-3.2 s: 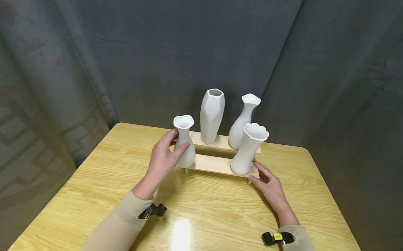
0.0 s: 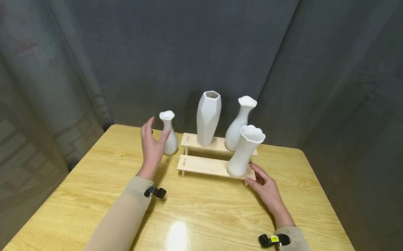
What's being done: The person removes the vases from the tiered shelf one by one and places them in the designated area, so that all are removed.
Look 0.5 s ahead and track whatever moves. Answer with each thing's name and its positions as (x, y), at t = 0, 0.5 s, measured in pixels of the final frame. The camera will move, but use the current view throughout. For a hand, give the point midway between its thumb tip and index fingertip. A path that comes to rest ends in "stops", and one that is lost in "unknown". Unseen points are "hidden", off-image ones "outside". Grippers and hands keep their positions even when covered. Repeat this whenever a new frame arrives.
left hand: (162, 124) (174, 121)

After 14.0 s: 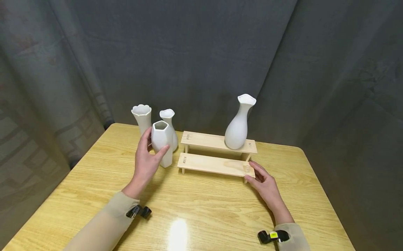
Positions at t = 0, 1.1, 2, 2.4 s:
left hand: (161, 137) (162, 138) (157, 129) (180, 123)

